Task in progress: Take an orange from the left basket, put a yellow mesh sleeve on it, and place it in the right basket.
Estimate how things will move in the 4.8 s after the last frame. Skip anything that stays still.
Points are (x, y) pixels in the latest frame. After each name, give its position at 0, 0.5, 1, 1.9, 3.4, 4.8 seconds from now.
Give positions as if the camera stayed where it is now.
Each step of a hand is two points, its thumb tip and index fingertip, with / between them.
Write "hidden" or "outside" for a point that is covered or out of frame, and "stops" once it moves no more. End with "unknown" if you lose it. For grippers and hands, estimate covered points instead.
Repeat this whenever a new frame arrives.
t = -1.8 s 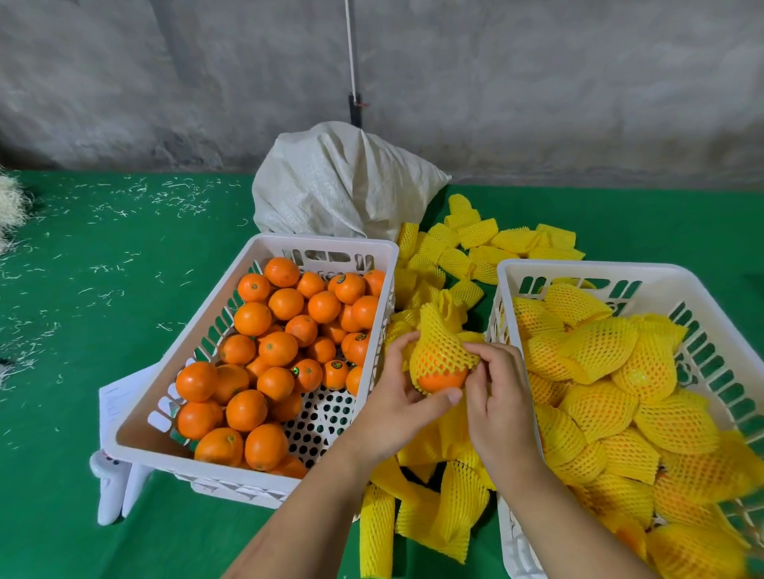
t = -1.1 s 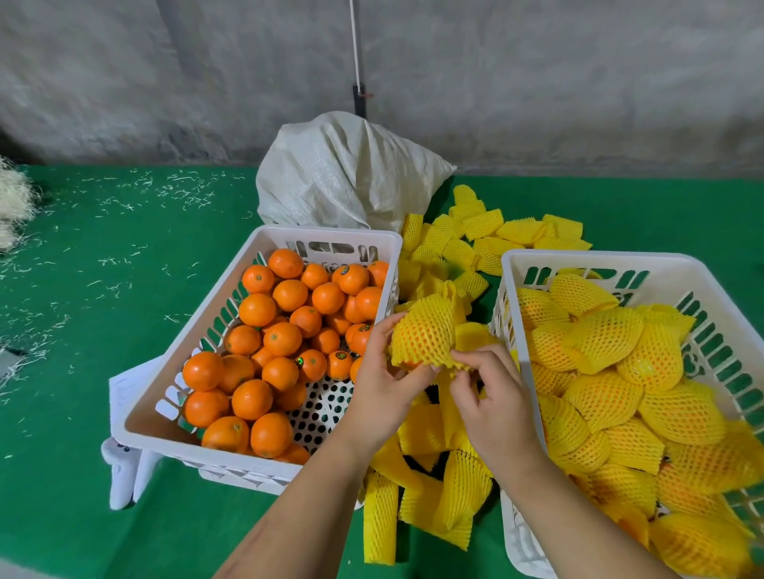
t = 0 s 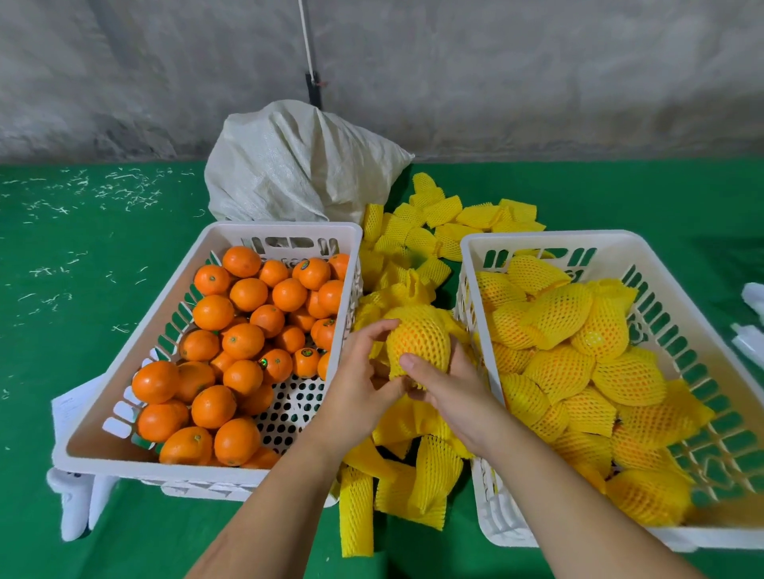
orange: (418, 347) (523, 360) stops
yellow mesh sleeve: (418, 341) (528, 352) stops
orange: hidden hidden hidden hidden (415, 395) (364, 346)
yellow mesh sleeve: hidden hidden (424, 379) (391, 368) (422, 348) (402, 375)
left hand: (408, 374)/(398, 322) (364, 340)/(361, 318) (325, 366)/(301, 329) (309, 391)/(305, 331) (420, 403)/(421, 366) (374, 350)/(355, 321)
right hand: (403, 354)/(418, 320) (457, 321)/(464, 302) (412, 426)/(412, 408) (396, 397)/(397, 348) (414, 351)/(432, 351) (395, 402)/(394, 393)

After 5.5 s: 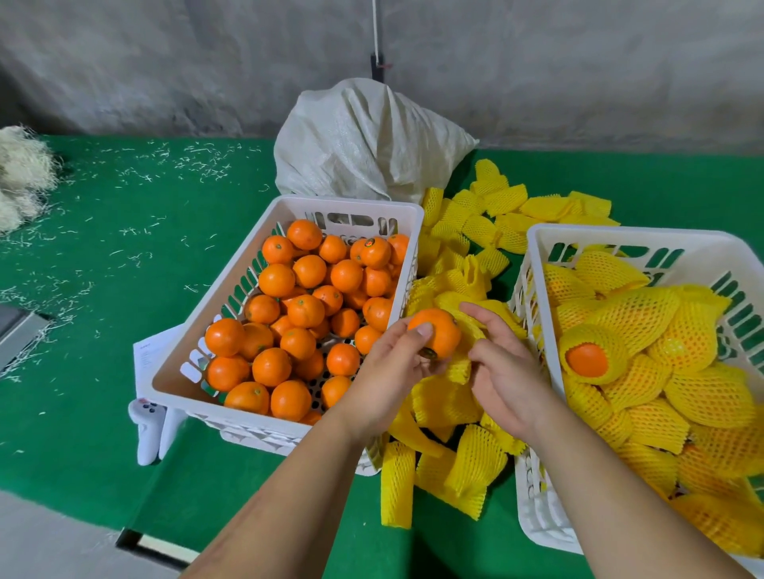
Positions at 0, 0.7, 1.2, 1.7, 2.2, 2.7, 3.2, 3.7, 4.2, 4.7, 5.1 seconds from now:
orange: (433, 334) (461, 356) (438, 344) (436, 349) (442, 333) (440, 328) (460, 321) (487, 305) (579, 259) stops
yellow mesh sleeve: (463, 340) (470, 335) (468, 311) (454, 315) (459, 312) (445, 316) (458, 315) (483, 304) (579, 256) stops
orange: (343, 359) (343, 359) (343, 359) (343, 359) (343, 359) (343, 359) (343, 359) (343, 359) (345, 358) (348, 357) (361, 368)
yellow mesh sleeve: hidden hidden hidden hidden hidden hidden hidden hidden hidden (478, 379) (456, 347)
left hand: (433, 320)/(441, 323) (466, 351)/(464, 338) (456, 344)/(445, 315) (462, 345)/(444, 316) (456, 347)/(432, 300) (454, 342)/(423, 317) (432, 342)/(437, 319) (473, 350)/(479, 344) (368, 308)/(364, 291) (350, 378)/(345, 341) (355, 371)/(349, 347)
right hand: (461, 345)/(454, 304) (474, 331)/(476, 324) (497, 323)/(493, 306) (476, 334)/(471, 313) (477, 335)/(472, 322) (482, 342)/(477, 341) (480, 319)/(454, 313) (504, 303)/(495, 303) (509, 292)/(513, 262) (486, 399)/(486, 384) (452, 359)/(437, 322)

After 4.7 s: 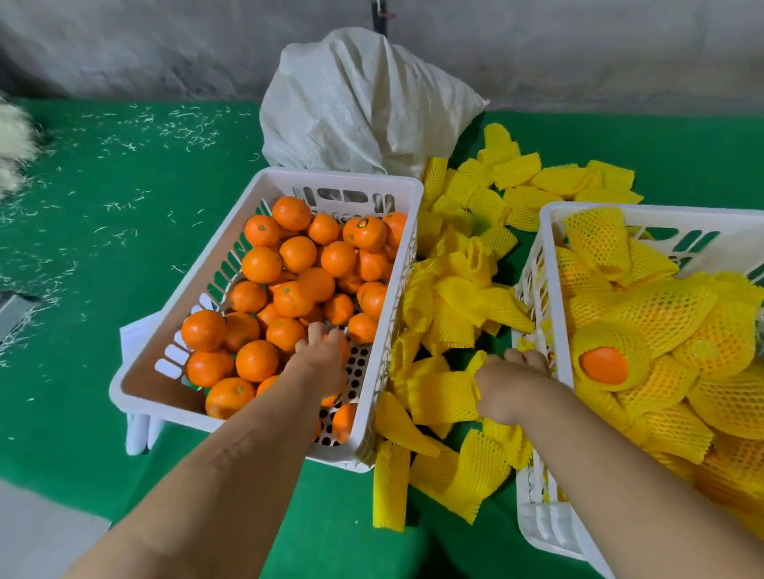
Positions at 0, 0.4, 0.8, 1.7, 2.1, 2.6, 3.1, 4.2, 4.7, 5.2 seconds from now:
orange: (339, 350) (353, 361) (358, 346) (457, 348) (430, 330) (431, 314) (440, 316) (716, 260) stops
yellow mesh sleeve: (480, 372) (456, 342) (461, 334) (468, 302) (442, 299) (437, 301) (442, 308) (718, 257) stops
left hand: (342, 371)/(338, 330) (348, 364)/(341, 337) (355, 364)/(353, 331) (465, 344)/(463, 323) (448, 333)/(426, 281) (440, 333)/(419, 290) (459, 344)/(428, 287) (444, 341)/(443, 299) (361, 287)/(352, 262) (334, 324)/(321, 271)
right hand: (488, 397)/(488, 379) (451, 356)/(436, 315) (470, 327)/(473, 309) (476, 320)/(473, 314) (486, 337)/(472, 313) (471, 351)/(465, 333) (483, 352)/(476, 333) (571, 266)/(596, 252) (464, 334)/(458, 318) (466, 338)/(468, 304)

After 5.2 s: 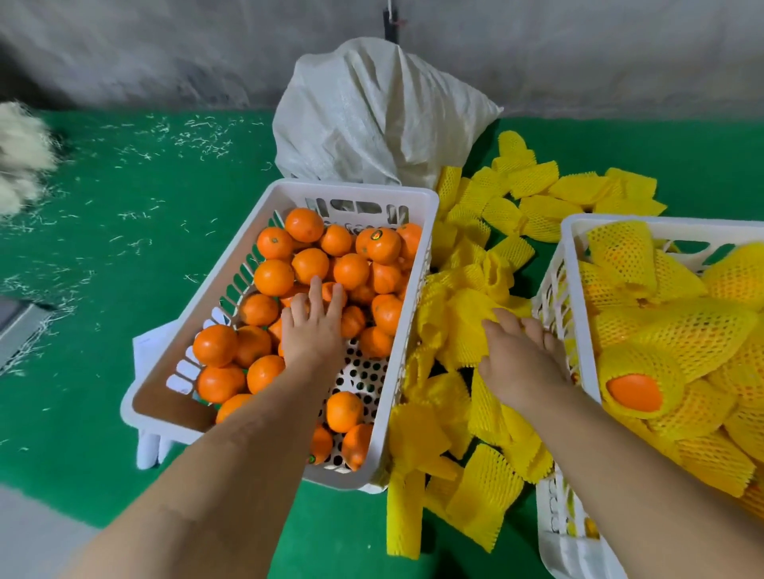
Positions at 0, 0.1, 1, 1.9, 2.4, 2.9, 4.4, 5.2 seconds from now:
orange: (306, 307) (296, 309) (476, 378) (465, 351) (460, 342) (461, 331) (463, 327) (499, 326)
yellow mesh sleeve: hidden hidden (493, 316) (478, 301) (475, 307) (477, 304) (464, 318) (500, 311)
left hand: (346, 338)/(333, 284) (323, 336)/(321, 285) (479, 365)/(486, 344) (480, 346)/(452, 302) (487, 355)/(456, 307) (485, 345)/(463, 304) (467, 362)/(450, 299) (465, 348)/(468, 313)
right hand: (483, 356)/(486, 319) (484, 345)/(477, 310) (480, 337)/(510, 315) (502, 336)/(503, 323) (500, 357)/(495, 345) (506, 352)/(502, 335) (484, 373)/(495, 357) (492, 342)/(539, 293)

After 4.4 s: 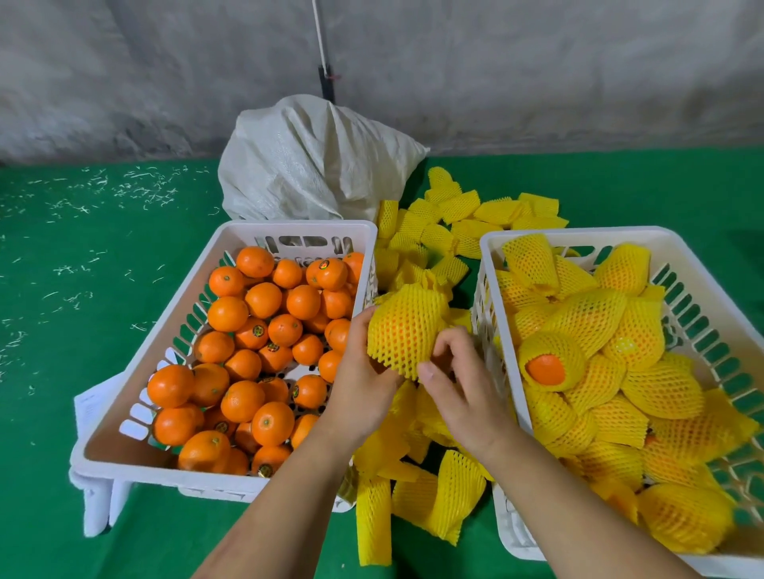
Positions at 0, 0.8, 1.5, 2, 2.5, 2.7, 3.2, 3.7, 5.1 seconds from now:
orange: (403, 334) (434, 330) (607, 273) stops
yellow mesh sleeve: (406, 328) (436, 318) (608, 271) stops
orange with sticker: (309, 392) (309, 392) hidden hidden hidden hidden (316, 345) (406, 359) (403, 357)
yellow mesh sleeve: hidden hidden hidden (452, 419) (431, 350) (418, 345) (428, 346) (432, 332) (428, 320)
left hand: (409, 363)/(388, 310) (403, 350)/(403, 319) (346, 319)/(349, 305) (325, 425)/(309, 369) (321, 403)/(325, 369) (324, 416)/(328, 379) (335, 341)/(317, 347) (396, 344)/(411, 348) (421, 375)/(401, 319)
right hand: (418, 366)/(428, 353) (423, 340)/(460, 297) (454, 330)/(449, 310) (440, 414)/(426, 396) (429, 350)/(428, 313) (427, 354)/(433, 314) (421, 346)/(448, 366) (439, 327)/(423, 330) (439, 348)/(427, 339)

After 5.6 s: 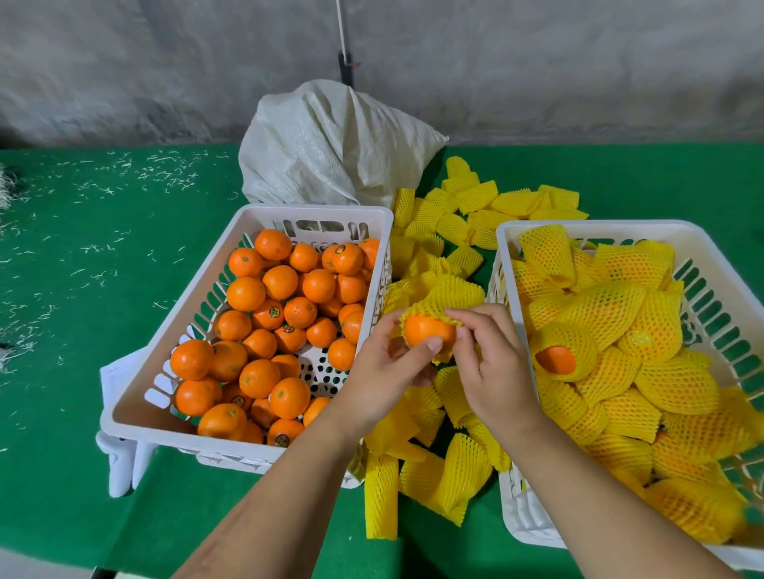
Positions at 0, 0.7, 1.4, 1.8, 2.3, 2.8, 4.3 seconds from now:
orange with sticker: (429, 331) (411, 323) (431, 327) (475, 310) (588, 263) stops
yellow mesh sleeve: (446, 303) (414, 312) (431, 321) (469, 312) (588, 260) stops
left hand: (436, 337)/(422, 313) (420, 345)/(413, 317) (430, 361)/(414, 306) (427, 353)/(434, 328) (437, 355)/(448, 335) (353, 350)/(347, 304) (426, 347)/(428, 340)
right hand: (462, 324)/(451, 306) (447, 353)/(444, 340) (440, 338)/(461, 300) (469, 297)/(499, 275) (490, 309)/(505, 267) (437, 376)/(430, 363) (432, 332)/(435, 317)

